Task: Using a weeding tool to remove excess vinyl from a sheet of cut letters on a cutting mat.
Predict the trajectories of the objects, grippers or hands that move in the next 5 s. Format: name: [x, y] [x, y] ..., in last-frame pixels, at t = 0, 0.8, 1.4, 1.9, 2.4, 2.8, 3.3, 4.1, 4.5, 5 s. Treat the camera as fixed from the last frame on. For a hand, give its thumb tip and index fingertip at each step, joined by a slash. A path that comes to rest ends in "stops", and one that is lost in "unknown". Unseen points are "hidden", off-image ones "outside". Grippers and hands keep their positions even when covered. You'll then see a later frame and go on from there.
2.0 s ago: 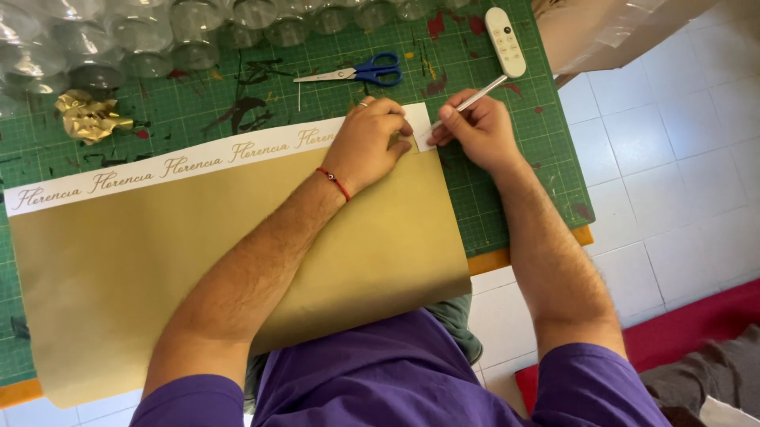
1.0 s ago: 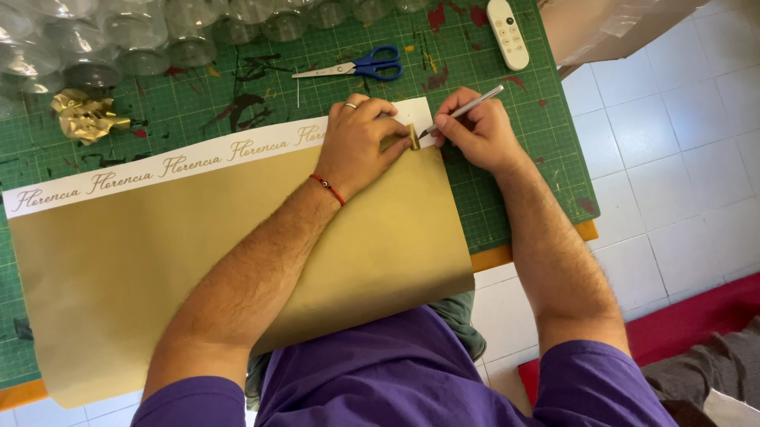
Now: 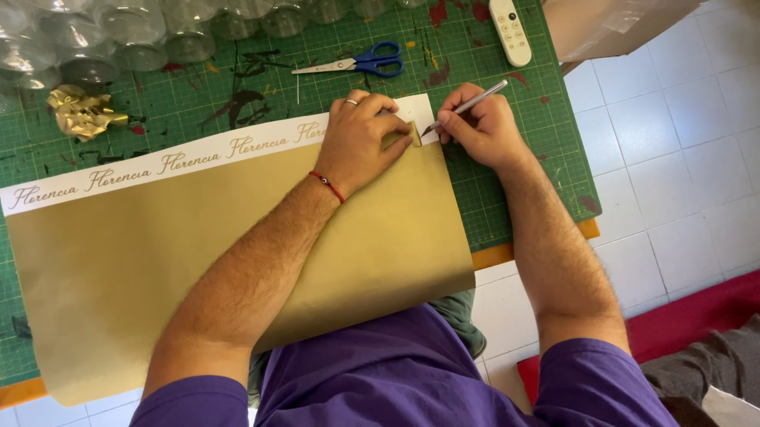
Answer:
silver craft knife: [465, 106] [465, 105] [464, 104] [463, 106] [483, 110] [455, 170] [440, 165] stops
peeled gold vinyl scrap: [413, 134] [413, 133] [413, 131] [412, 133] [411, 133] [412, 133] [412, 132] [411, 131] [407, 132] [398, 132]
left hand: [407, 140]/[404, 132] [405, 140]/[403, 132] [404, 140]/[402, 133] [403, 140]/[401, 133] [403, 141]/[401, 135] [403, 142]/[400, 135] [402, 143]/[400, 136] [403, 143]/[399, 135] [399, 142]/[396, 136] [385, 141]/[385, 134]
right hand: [439, 111]/[442, 118] [438, 110]/[442, 117] [438, 110]/[441, 117] [436, 112]/[440, 119] [457, 117]/[456, 109] [450, 171]/[448, 155] [439, 169]/[436, 158] stops

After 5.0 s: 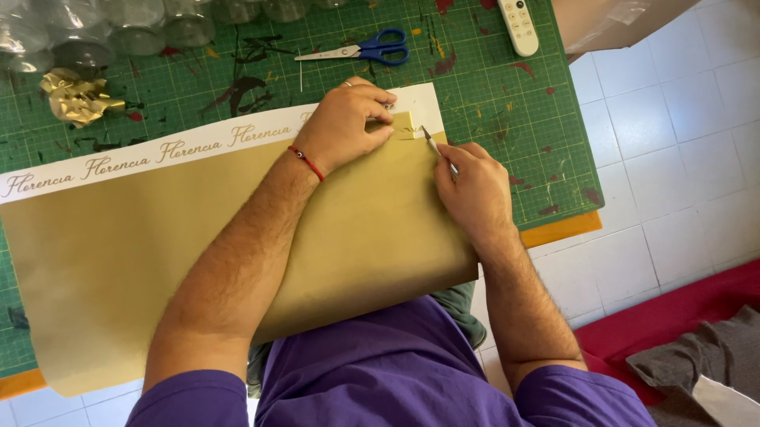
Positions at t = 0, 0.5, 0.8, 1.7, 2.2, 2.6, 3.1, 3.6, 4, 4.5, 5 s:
silver craft knife: [442, 155] [442, 155] [457, 124] [483, 85] [467, 104] [463, 96] [465, 90] [464, 94] [464, 96] [466, 116] [451, 119]
left hand: [388, 132]/[389, 125] [382, 134]/[384, 124] [377, 128]/[384, 127] [388, 125]/[388, 120] [386, 128]/[393, 113] [389, 127]/[408, 129] [394, 127]/[409, 125] [395, 129]/[411, 124] [391, 129]/[406, 134] [399, 124]/[409, 121] [404, 123]/[406, 105]
right hand: [443, 161]/[440, 150] [444, 161]/[440, 149] [469, 138]/[455, 132] [464, 85]/[462, 86] [456, 90]/[444, 108] [441, 99]/[447, 101] [447, 89]/[452, 97] [434, 107]/[450, 101] [433, 106]/[448, 102] [437, 110]/[435, 106] [414, 129]/[429, 118]

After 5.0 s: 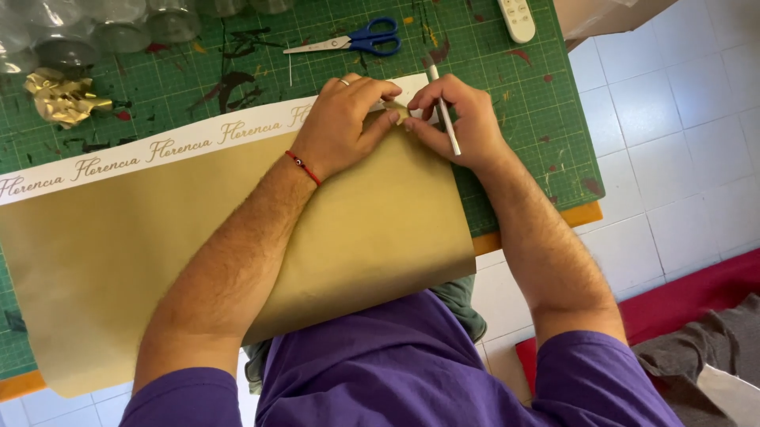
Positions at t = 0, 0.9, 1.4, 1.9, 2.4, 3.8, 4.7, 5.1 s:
silver craft knife: [444, 110] [448, 106] [446, 106] [441, 107] [441, 100] [433, 113] [410, 127] [434, 111]
peeled gold vinyl scrap: [399, 113] [400, 110] [400, 108] [400, 117] [397, 124] [375, 89] [296, 149] outside
left hand: [397, 115]/[398, 97] [391, 115]/[401, 93] [388, 114]/[400, 87] [388, 106]/[406, 97] [383, 98]/[409, 96] [365, 86]/[373, 69] [303, 150]/[302, 147] outside
right hand: [407, 122]/[421, 110] [417, 112]/[423, 106] [420, 116]/[422, 107] [420, 121]/[420, 109] [415, 122]/[422, 102] [407, 120]/[411, 114] [386, 170]/[387, 110] [410, 148]/[414, 97]

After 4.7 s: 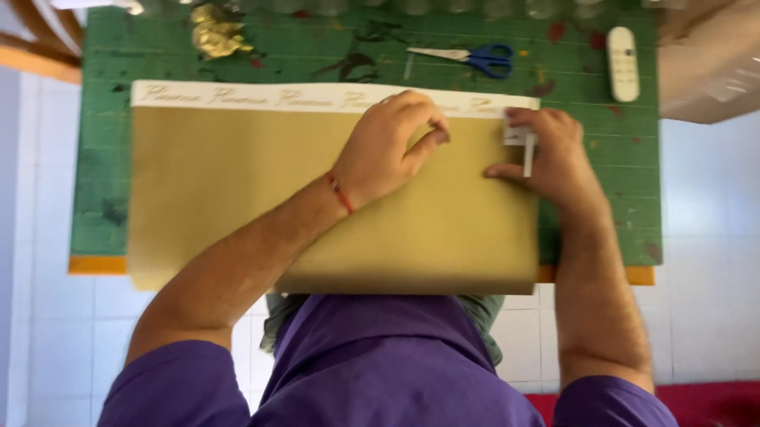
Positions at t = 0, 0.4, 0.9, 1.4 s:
silver craft knife: [528, 148] [556, 141] [569, 141] [573, 141]
peeled gold vinyl scrap: [437, 130] [167, 119] [202, 90] [279, 89]
left hand: [443, 134]/[443, 130] [181, 117]/[181, 111] [205, 107]/[202, 83] [272, 102]/[279, 79]
right hand: [489, 179]/[513, 126] [517, 167]/[541, 123] [532, 160]/[555, 125] [537, 155]/[559, 128]

